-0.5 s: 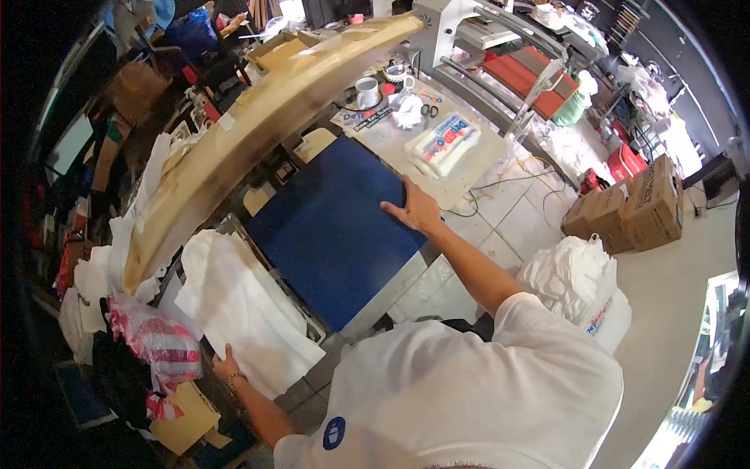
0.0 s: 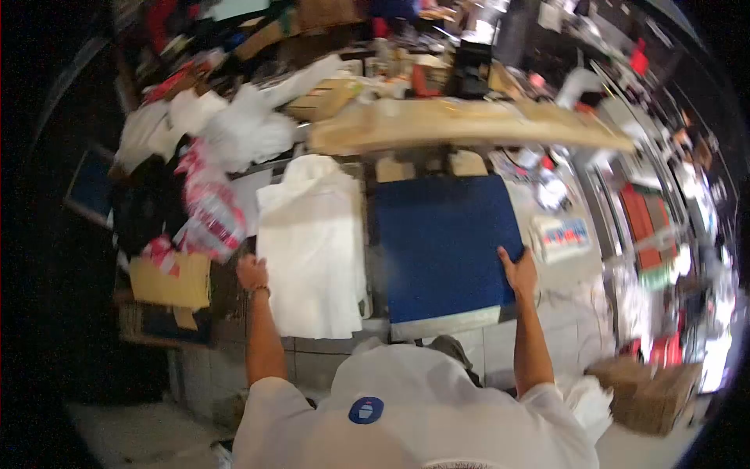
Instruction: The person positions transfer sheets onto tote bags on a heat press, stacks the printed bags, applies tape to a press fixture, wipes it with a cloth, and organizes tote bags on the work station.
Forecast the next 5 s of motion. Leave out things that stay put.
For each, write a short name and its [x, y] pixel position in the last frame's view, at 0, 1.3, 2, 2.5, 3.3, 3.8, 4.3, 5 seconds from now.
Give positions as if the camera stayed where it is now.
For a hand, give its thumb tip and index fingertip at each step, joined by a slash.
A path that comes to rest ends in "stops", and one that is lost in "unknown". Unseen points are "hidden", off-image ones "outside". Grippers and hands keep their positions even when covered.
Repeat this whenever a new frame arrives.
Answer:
white non-woven tote bag: hidden hidden hidden hidden [227, 369] [154, 184] [207, 46] [264, 37]
left hand: [263, 257]/[256, 257] [310, 345]/[310, 348] [317, 278]/[311, 274] [293, 309]/[285, 303] [180, 376]/[180, 362] [118, 223]/[110, 211] [187, 45]/[180, 45] [260, 39]/[255, 36]
right hand: [501, 247]/[520, 246] [380, 271]/[385, 239] [373, 268]/[377, 239] [370, 266]/[374, 237] [379, 272]/[383, 241] [382, 271]/[384, 240] [377, 260]/[385, 235] [383, 257]/[389, 237]

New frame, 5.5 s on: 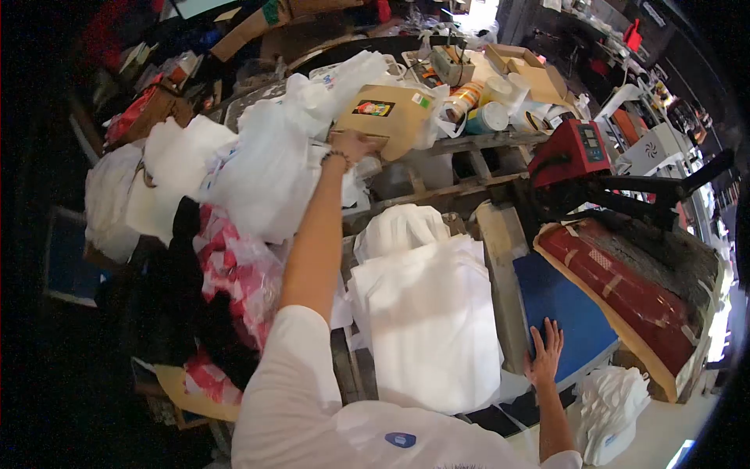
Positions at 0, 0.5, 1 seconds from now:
left hand: [372, 147]/[364, 143] [365, 322]/[363, 306] [363, 440]/[363, 437]
right hand: [529, 349]/[535, 326] [531, 353]/[538, 330] [513, 384]/[518, 374]

